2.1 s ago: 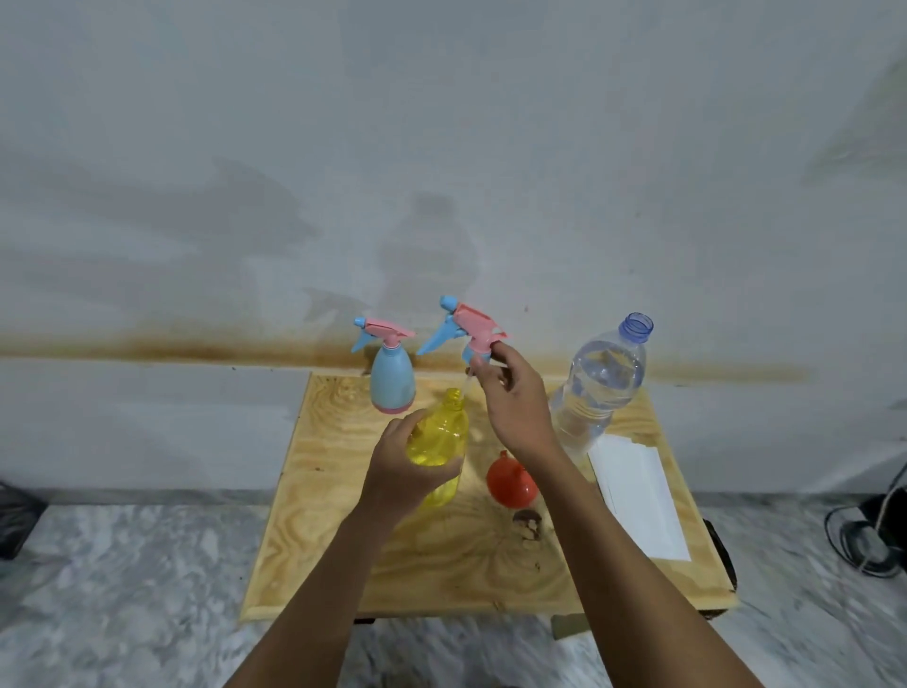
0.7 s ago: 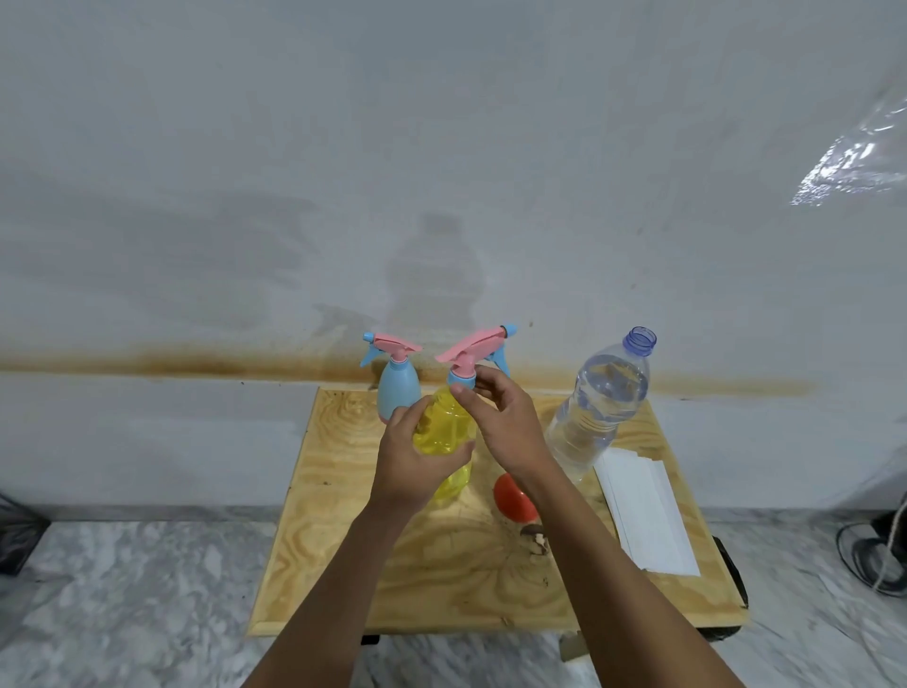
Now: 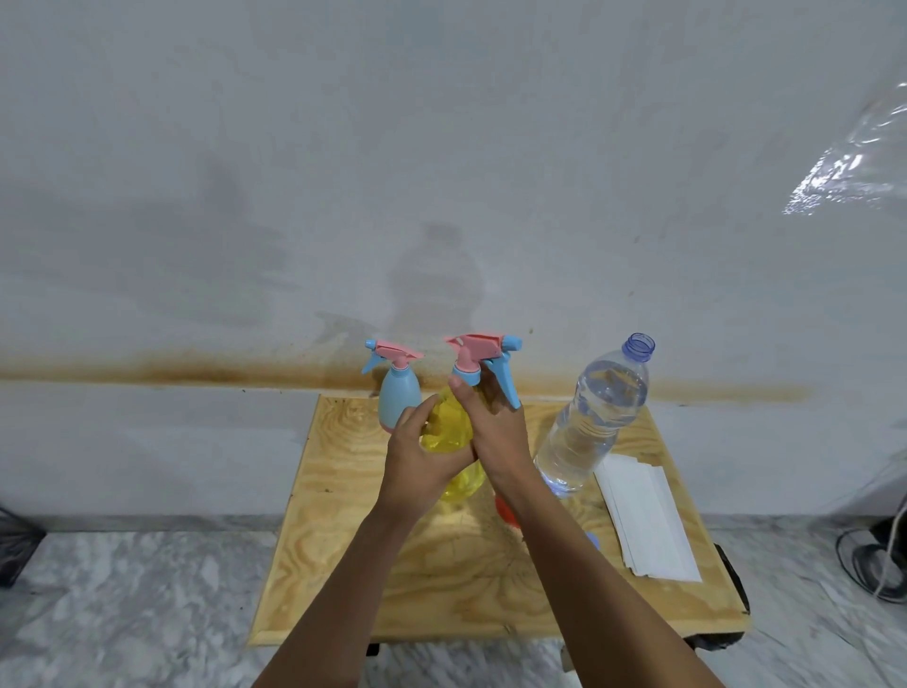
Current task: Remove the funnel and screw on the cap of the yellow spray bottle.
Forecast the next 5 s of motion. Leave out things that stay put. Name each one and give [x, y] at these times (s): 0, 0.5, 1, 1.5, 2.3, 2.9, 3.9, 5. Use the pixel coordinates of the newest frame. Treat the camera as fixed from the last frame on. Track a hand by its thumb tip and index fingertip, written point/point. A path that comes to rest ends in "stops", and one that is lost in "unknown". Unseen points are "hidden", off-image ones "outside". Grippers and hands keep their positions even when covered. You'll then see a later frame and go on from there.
yellow spray bottle: [453, 444] [460, 444] [466, 449] [472, 458] [509, 499] [536, 578] [528, 576] [533, 588]
pink and blue spray head: [480, 352] [465, 346] [460, 337] [474, 343] [518, 380] [499, 461] [485, 468] [491, 470]
left hand: [477, 442]/[450, 394] [482, 437]/[455, 396] [489, 439]/[462, 388] [496, 448]/[475, 403] [489, 484]/[481, 459] [439, 538]/[408, 488] stops
right hand: [453, 378]/[458, 367] [459, 373]/[456, 359] [469, 367]/[458, 361] [475, 374]/[462, 372] [503, 404]/[488, 381] [509, 502]/[494, 494] [502, 493]/[500, 505] [501, 498]/[490, 498]

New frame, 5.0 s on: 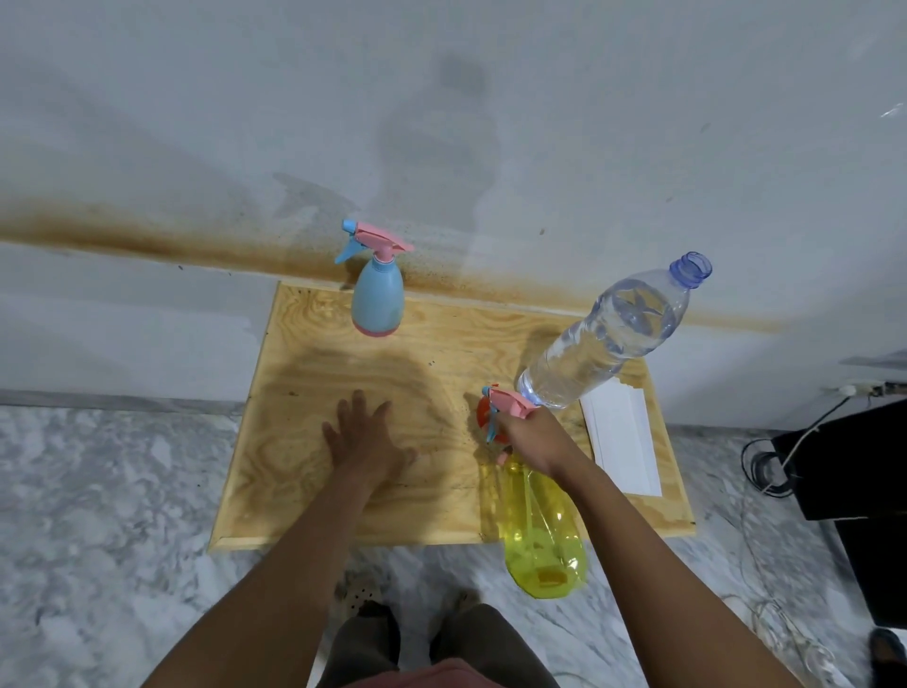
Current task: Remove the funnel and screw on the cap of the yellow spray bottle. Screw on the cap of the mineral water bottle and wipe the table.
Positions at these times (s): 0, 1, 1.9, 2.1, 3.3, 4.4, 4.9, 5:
yellow spray bottle: [540, 529] [481, 331] [458, 302] [458, 301] [471, 305] stops
pink and blue spray head: [506, 403] [517, 261] [478, 243] stops
blue bottle cap: [572, 460] [572, 460] hidden hidden [573, 460] [759, 309] [730, 265] [726, 266]
left hand: [422, 447]/[385, 398] [510, 357]/[470, 315] [478, 322]/[451, 289] [475, 316]/[447, 289] [661, 356]/[608, 278] [684, 310]/[657, 273] [700, 312]/[657, 269] [691, 311]/[653, 271]
right hand: [496, 421]/[481, 418] [494, 304]/[499, 285] [468, 281]/[481, 266] [468, 277]/[479, 266] [564, 460]/[576, 443] [718, 321]/[733, 290] [697, 271]/[690, 242] [694, 271]/[683, 242]

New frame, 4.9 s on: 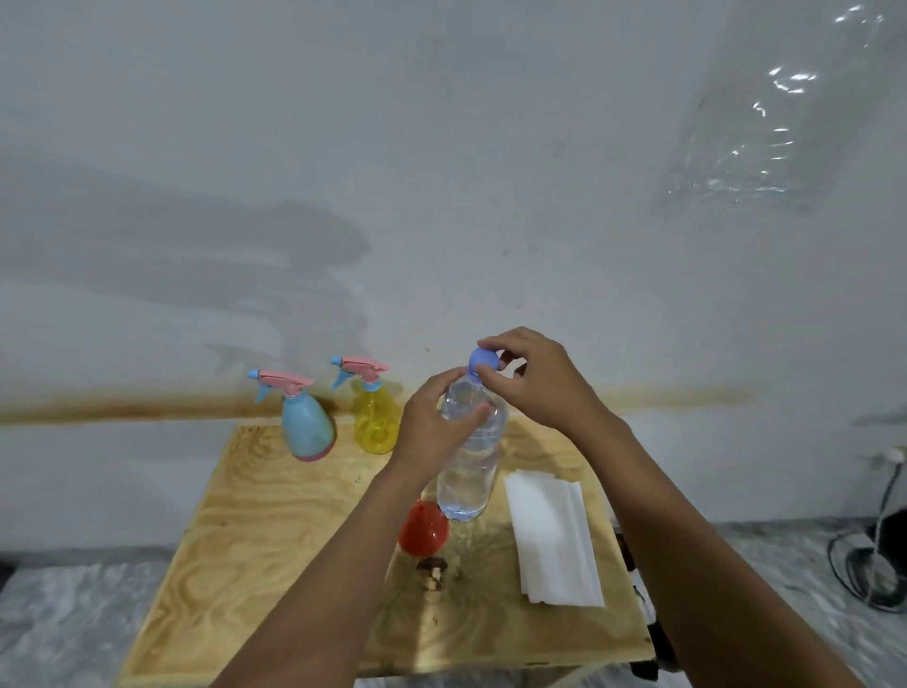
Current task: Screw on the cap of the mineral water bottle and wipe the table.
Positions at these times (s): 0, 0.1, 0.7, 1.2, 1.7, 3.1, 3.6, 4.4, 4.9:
clear mineral water bottle: [471, 441] [471, 442] [469, 441] [468, 441] [468, 443] [470, 443] [472, 434] [470, 431] [487, 387]
blue bottle cap: [485, 360] [483, 361] [481, 359] [479, 361] [480, 362] [482, 364] [481, 365] [479, 364] [498, 311]
red funnel: [424, 528] [424, 528] [424, 528] [424, 528] [424, 528] [424, 528] [424, 528] [414, 508] [430, 449]
left hand: [493, 401]/[471, 369] [493, 402]/[470, 371] [491, 401]/[466, 367] [490, 401]/[467, 367] [493, 402]/[467, 368] [489, 406]/[470, 370] [447, 495]/[413, 466] [410, 501]/[402, 488] [427, 436]/[417, 425]
right hand: [480, 368]/[477, 344] [477, 368]/[473, 345] [473, 360]/[478, 350] [475, 365]/[476, 351] [480, 365]/[473, 349] [470, 368]/[480, 361] [463, 465]/[496, 405] [448, 445]/[485, 406] [467, 395]/[503, 370]

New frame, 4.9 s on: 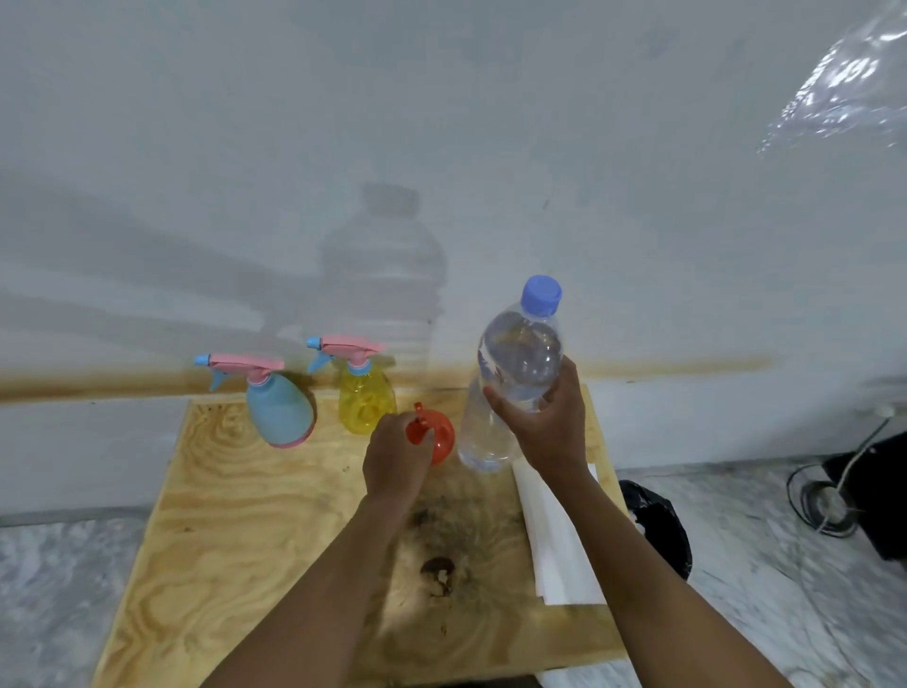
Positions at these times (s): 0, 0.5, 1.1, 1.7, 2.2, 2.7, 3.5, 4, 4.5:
clear mineral water bottle: [510, 380] [510, 337] stops
blue bottle cap: [541, 295] [533, 269] stops
red funnel: [431, 436] [438, 412] stops
white paper towel sheet: [564, 546] [564, 546] [564, 546] [564, 546] [564, 546] [564, 519] [565, 519] [565, 520] [575, 511]
left hand: [430, 426]/[416, 410] [439, 405]/[430, 400] [464, 452]/[438, 422] [522, 555]/[501, 508] [525, 562]/[498, 509] stops
right hand: [486, 393]/[530, 358] [486, 354]/[526, 321] [512, 388]/[547, 352] [563, 548]/[574, 531] [549, 531]/[559, 522] [561, 517]/[555, 522] [563, 527]/[558, 514] [563, 533]/[560, 523] [597, 511]/[591, 513]

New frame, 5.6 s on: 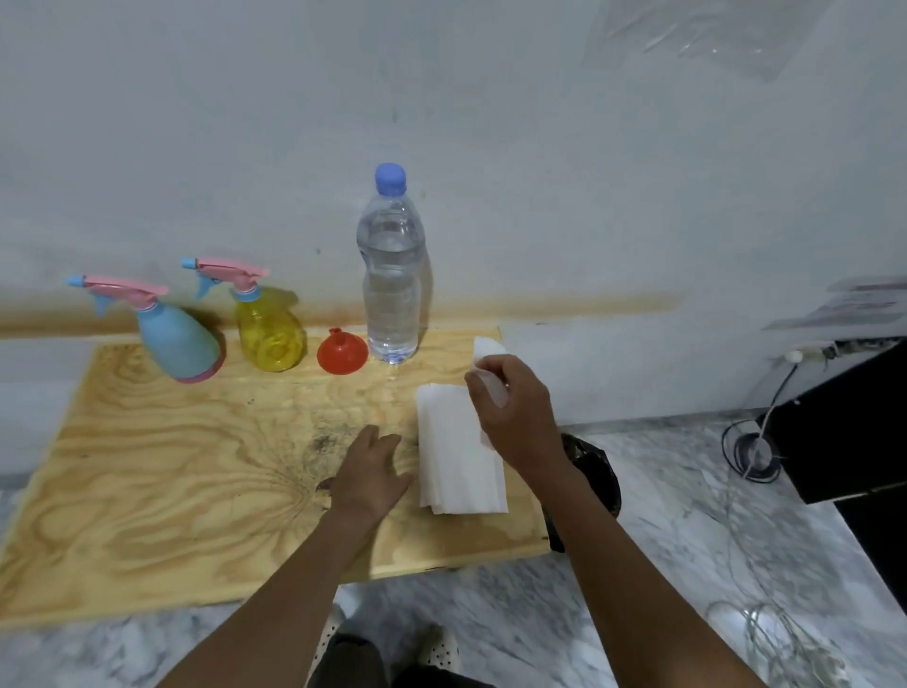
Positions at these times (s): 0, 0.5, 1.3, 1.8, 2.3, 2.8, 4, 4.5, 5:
white paper towel sheet: [490, 384] [375, 379] [326, 415] [301, 421] [277, 435] [302, 418] [303, 484] [354, 482] [532, 464]
left hand: [414, 479]/[399, 438] [281, 490]/[225, 451] [256, 498]/[204, 439] [257, 500]/[204, 440] [257, 499]/[204, 441] [256, 500]/[204, 439] [255, 495]/[209, 440] [282, 493]/[260, 464] [508, 473]/[497, 437]
right hand: [471, 376]/[476, 369] [392, 393]/[382, 374] [285, 446]/[301, 413] [269, 454]/[261, 439] [269, 445]/[249, 422] [299, 431]/[288, 409] [290, 513]/[282, 489] [372, 468]/[352, 460] [550, 454]/[543, 438]

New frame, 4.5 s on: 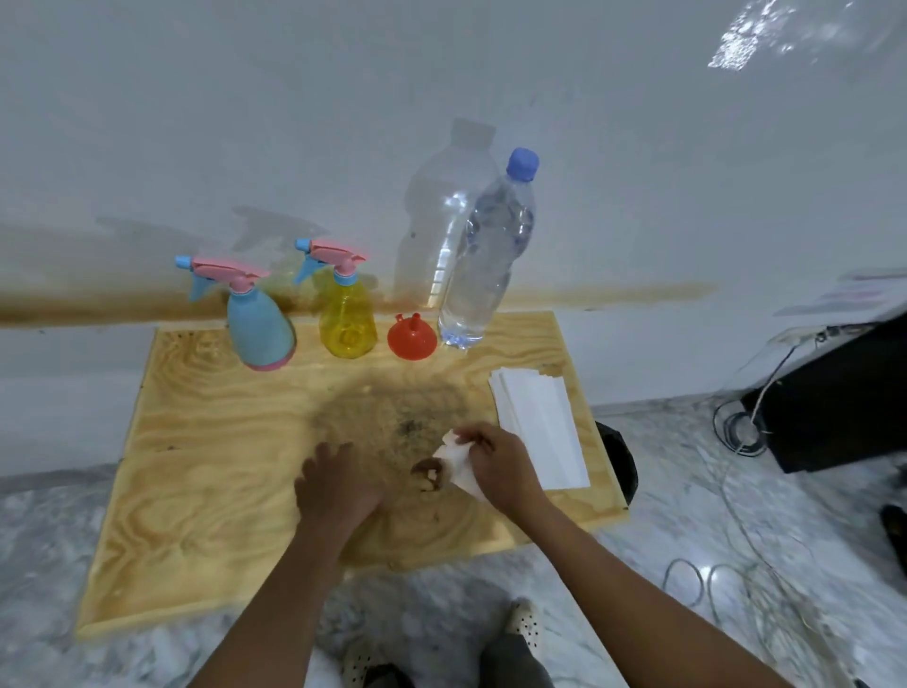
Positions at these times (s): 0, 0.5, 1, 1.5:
white paper towel sheet: [459, 462] [626, 439] [655, 430] [634, 436]
left hand: [387, 476]/[353, 449] [606, 448]/[586, 416] [614, 445]/[592, 417] [613, 447]/[593, 414]
right hand: [481, 448]/[457, 441] [644, 429]/[633, 415] [673, 427]/[662, 421] [659, 441]/[650, 435]

